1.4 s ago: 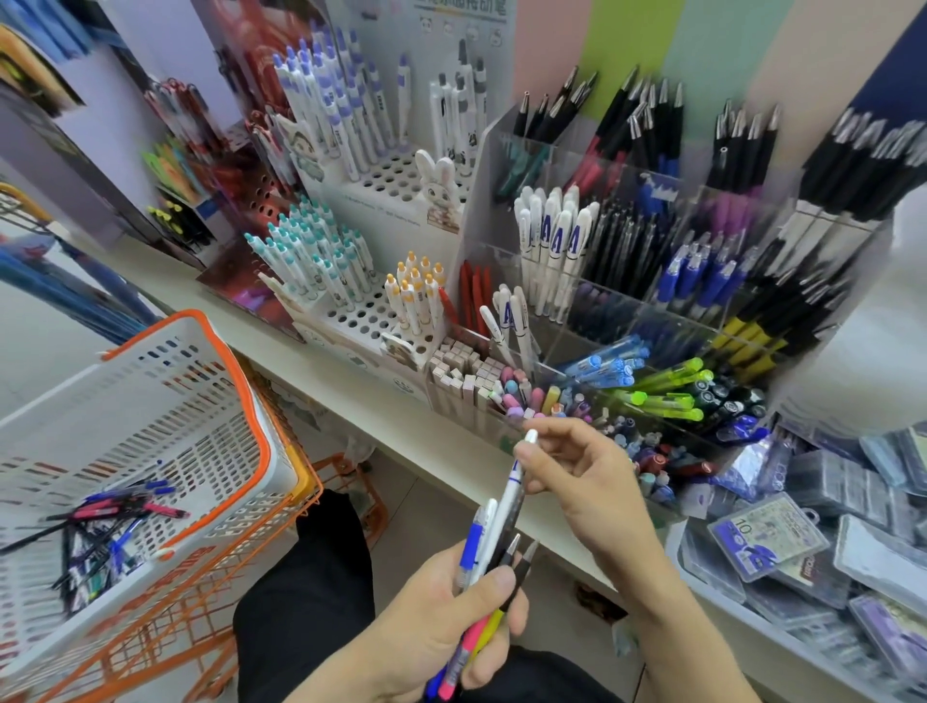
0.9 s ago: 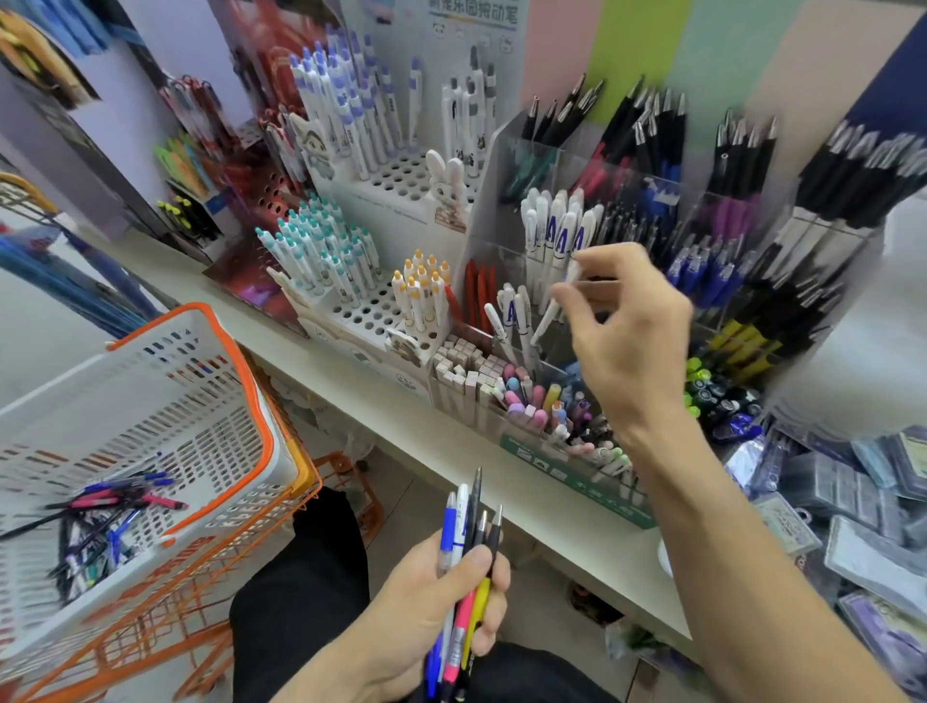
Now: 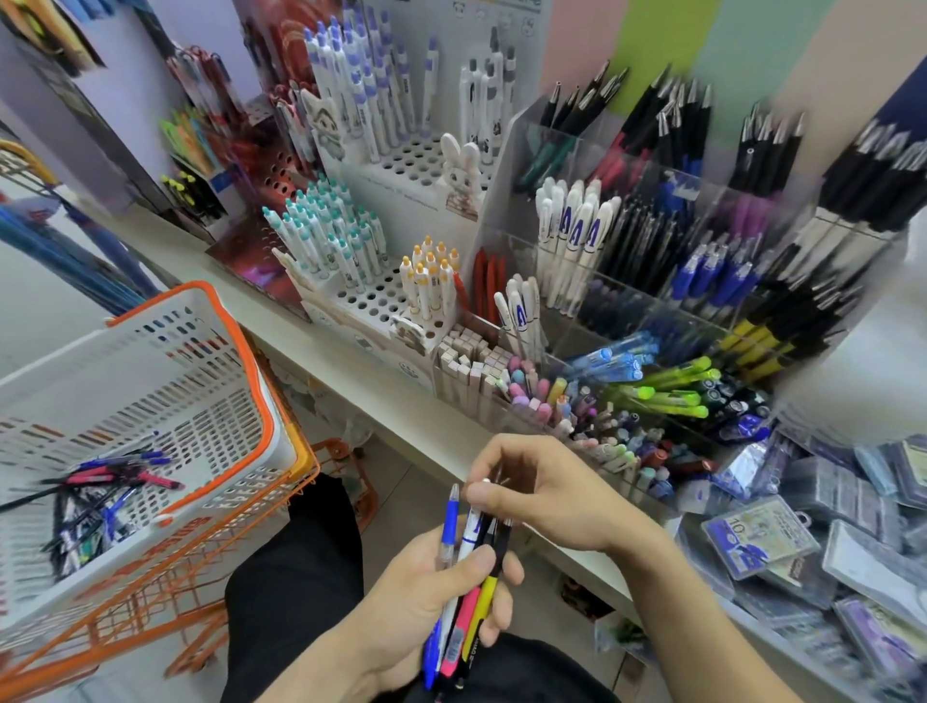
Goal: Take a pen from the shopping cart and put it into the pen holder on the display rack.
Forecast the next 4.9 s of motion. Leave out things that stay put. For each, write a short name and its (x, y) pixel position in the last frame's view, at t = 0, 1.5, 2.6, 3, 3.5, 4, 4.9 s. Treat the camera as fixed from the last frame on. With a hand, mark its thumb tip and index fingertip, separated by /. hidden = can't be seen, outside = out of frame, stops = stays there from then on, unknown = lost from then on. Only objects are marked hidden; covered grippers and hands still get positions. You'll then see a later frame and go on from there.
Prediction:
yellow and black pen: (488, 587) (455, 564) (836, 296) hidden hidden hidden hidden
pink and black pen: (466, 609) (455, 626) (528, 538) (529, 536) (533, 522) (597, 441) hidden
slim black pen: hidden (441, 517) (513, 487) (515, 499) (518, 497) (531, 488) (505, 438)
blue and clear pen: (442, 580) (427, 561) (504, 519) (495, 534) (497, 536) (508, 524) (491, 469)
left hand: (502, 547)/(511, 550) (460, 514)/(484, 520) (536, 483)/(554, 466) (545, 512)/(564, 481) (544, 505)/(565, 494) (555, 496)/(576, 479) (518, 478)/(543, 460)
right hand: (468, 487)/(475, 484) (459, 495)/(464, 480) (902, 249)/outside (781, 295)/(798, 278) (546, 450)/(544, 422) (628, 397)/(655, 355) (658, 91)/(662, 82)

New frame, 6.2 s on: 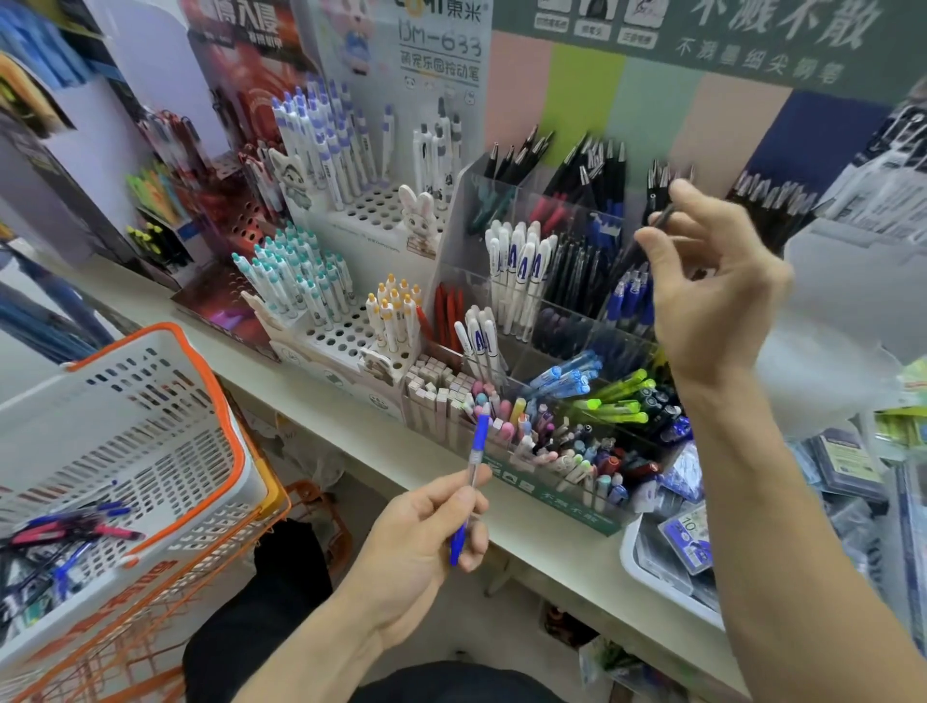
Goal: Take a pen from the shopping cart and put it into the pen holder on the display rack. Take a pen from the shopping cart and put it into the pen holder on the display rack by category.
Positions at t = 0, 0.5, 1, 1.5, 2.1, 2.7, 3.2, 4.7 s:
blue and clear pen: (469, 486) (460, 466) (512, 418) (683, 296) hidden hidden hidden hidden
left hand: (477, 497)/(496, 475) (458, 474)/(489, 457) (487, 439)/(497, 422) (489, 398)/(492, 392) (388, 448)/(394, 446) (137, 568)/(111, 558) (160, 606)/(100, 620) (182, 469)/(175, 477)
right hand: (652, 226)/(687, 184) (605, 269)/(612, 235) (529, 397)/(548, 375) (719, 266)/(746, 248) (625, 324)/(640, 294) (179, 518)/(178, 500) (164, 616)/(146, 555) (191, 499)/(202, 494)

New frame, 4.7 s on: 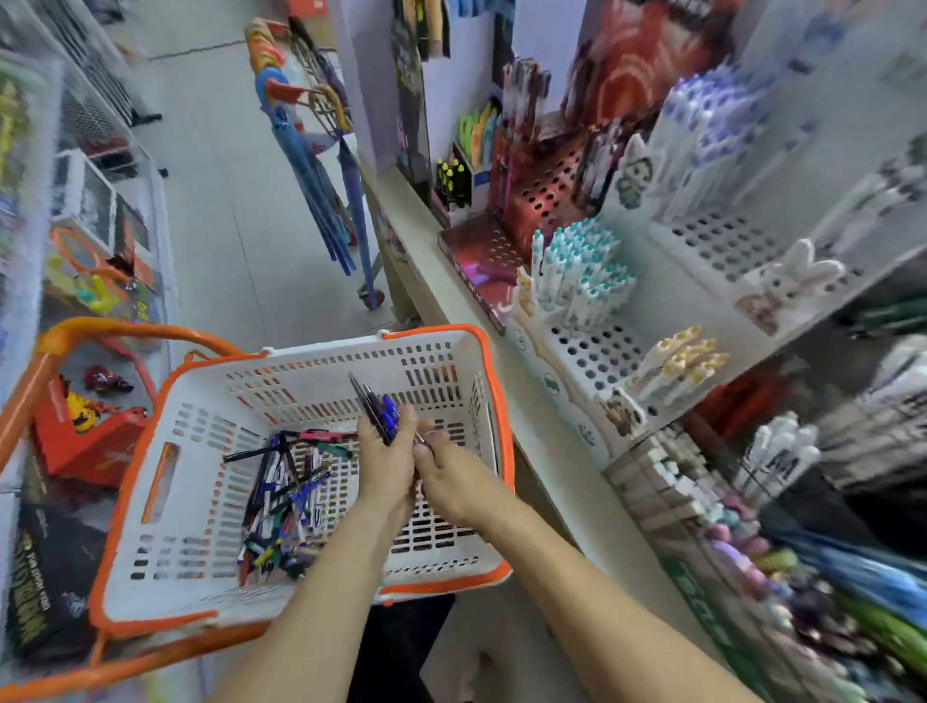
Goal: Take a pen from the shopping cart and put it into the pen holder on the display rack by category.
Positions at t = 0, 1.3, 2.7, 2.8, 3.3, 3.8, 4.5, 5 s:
blue and clear pen: hidden (624, 539) outside outside outside (521, 678) (439, 627) (407, 614)
blue and clear pen: hidden (618, 484) outside outside outside (527, 644) outside (465, 622)
pink and black pen: hidden (648, 547) outside outside outside (543, 685) (454, 689) (384, 691)
white pen with blue logo: hidden hidden hidden hidden outside (541, 620) hidden hidden
slim black pen: hidden (596, 499) outside outside outside hidden hidden (437, 604)
left hand: (413, 407)/(405, 409) (626, 466)/(646, 477) outside outside outside (582, 653)/(573, 633) (479, 694)/(496, 663) (444, 644)/(433, 700)
right hand: (415, 444)/(416, 436) (685, 591)/(659, 586) outside outside outside outside (445, 620)/(446, 589) (495, 593)/(511, 595)

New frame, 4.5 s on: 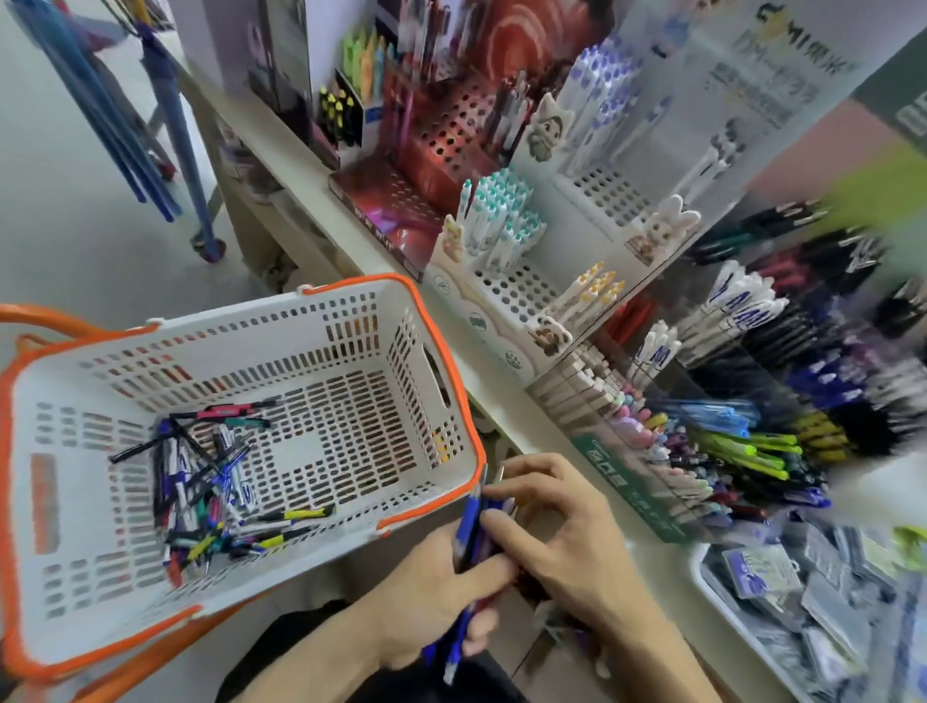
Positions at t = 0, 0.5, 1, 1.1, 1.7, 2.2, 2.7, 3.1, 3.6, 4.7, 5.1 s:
blue and clear pen: (468, 529) (449, 526) (497, 510) (515, 504) (586, 501) (581, 532) (575, 515) (586, 506) (580, 500) (587, 507) (602, 496)
blue and clear pen: (466, 609) (500, 514) (672, 417) (675, 424) (611, 504) (604, 542) (595, 533) (604, 505) (599, 506) (605, 520) (619, 512)
pink and black pen: (496, 563) (453, 584) (537, 512) (556, 503) (625, 510) (624, 545) (624, 525) (626, 527) (626, 518) (636, 515) (662, 502)
pink and black pen: hidden hidden (529, 481) (546, 471) hidden hidden (609, 501) (616, 500) (613, 492) (617, 487) (628, 485)
white pen with blue logo: hidden hidden (543, 475) (560, 457) (631, 468) (626, 490) (621, 510) (628, 503) (625, 492) (626, 514) (638, 506)
slim black pen: hidden (471, 510) (522, 462) (538, 456) (604, 462) (593, 534) (584, 523) (595, 514) (590, 504) (596, 503) (611, 497)
left hand: (520, 557)/(514, 537) (496, 531)/(484, 577) (554, 478)/(578, 475) (572, 475)/(592, 462) (650, 482)/(642, 493) (654, 536)/(628, 528) (637, 529)/(646, 510) (650, 505)/(652, 523) (649, 495)/(647, 509) (641, 507)/(659, 493) (655, 498)/(656, 474)
right hand: (488, 516)/(482, 495) (515, 486)/(530, 482) (728, 440)/(742, 432) (679, 461)/(710, 462) (644, 501)/(653, 478) (634, 457)/(605, 450) (641, 461)/(632, 455) (633, 462)/(642, 446) (640, 446)/(643, 432) (664, 459)/(640, 446) (676, 465)/(678, 463)

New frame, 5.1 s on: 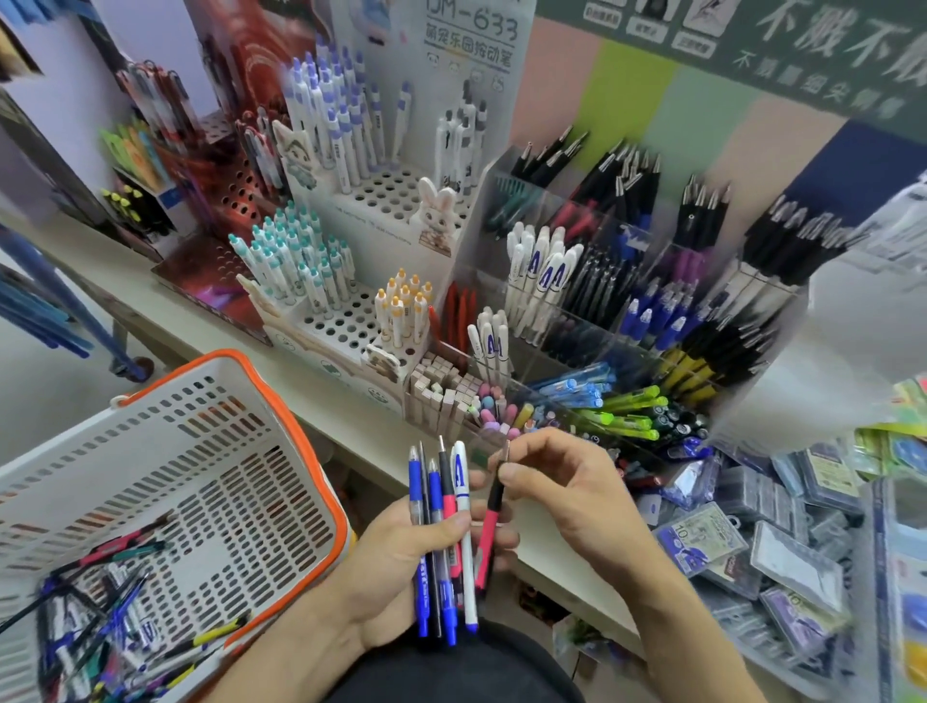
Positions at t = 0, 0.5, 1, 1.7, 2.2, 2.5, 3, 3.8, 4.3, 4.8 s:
blue and clear pen: (419, 539) (481, 454) (514, 393) (534, 341) (465, 319) (474, 281) (528, 200) (555, 186) (481, 248) (492, 265)
blue and clear pen: (442, 551) (502, 466) (538, 401) (556, 349) (479, 327) (491, 290) (550, 208) (572, 173) (498, 255) (517, 266)
pink and black pen: (491, 522) (640, 327) (604, 192) hidden hidden hidden hidden hidden hidden hidden
pink and black pen: (450, 515) (511, 443) (540, 367) (569, 318) (599, 154) (608, 142) hidden hidden hidden hidden
white pen with blue logo: (465, 536) (525, 454) (559, 385) (583, 328) (515, 303) (519, 261) (576, 174) (699, 116) (543, 293) hidden
slim black pen: (430, 536) (491, 457) (527, 392) (545, 332) (478, 293) (487, 254) (541, 186) hidden hidden hidden
left hand: (476, 521)/(491, 487) (537, 440)/(547, 409) (573, 372)/(580, 338) (597, 316)/(609, 319) (526, 290)/(538, 292) (535, 235)/(547, 261) (587, 171)/(607, 154) (612, 149)/(613, 179) (520, 222)/(529, 229) (541, 233)/(549, 236)
right hand: (497, 472)/(506, 467) (700, 291)/(724, 269) (634, 148)/(647, 137) (560, 265)/(554, 225) (650, 98)/(693, 61) (633, 107)/(664, 79) (641, 118)/(630, 106) (755, 80)/(797, 45) (531, 297)/(545, 295) (532, 301)/(508, 292)

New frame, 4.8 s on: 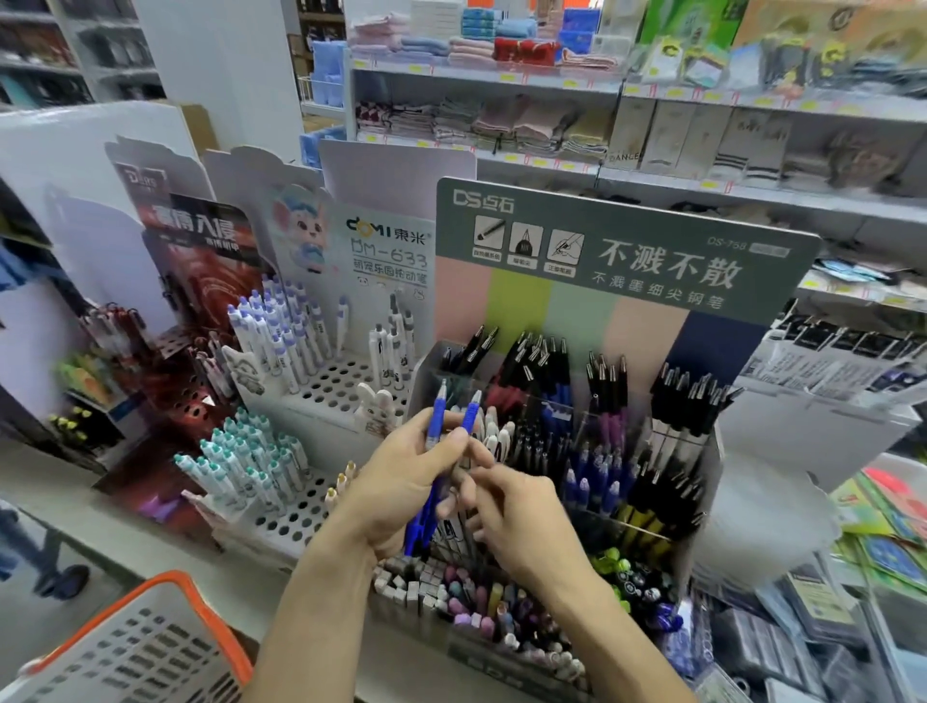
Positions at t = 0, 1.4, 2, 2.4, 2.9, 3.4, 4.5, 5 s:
blue and clear pen: (426, 467) (630, 482) hidden hidden hidden hidden hidden hidden
blue and clear pen: (449, 464) (518, 476) (572, 496) (643, 452) (627, 491) hidden hidden hidden
slim black pen: hidden (507, 474) (559, 480) (535, 474) (568, 461) (572, 447) hidden hidden
left hand: (465, 431)/(475, 430) (533, 447)/(548, 454) (583, 490)/(590, 491) (553, 454)/(574, 478) (577, 468)/(584, 435) (561, 463)/(576, 439) (528, 466)/(516, 431) (526, 474)/(525, 432)
right hand: (475, 483)/(450, 478) (630, 465)/(638, 444) (627, 453)/(630, 429) (716, 430)/(728, 416) (631, 469)/(639, 448) (625, 476)/(623, 471) (585, 439)/(591, 427) (560, 448)/(564, 445)

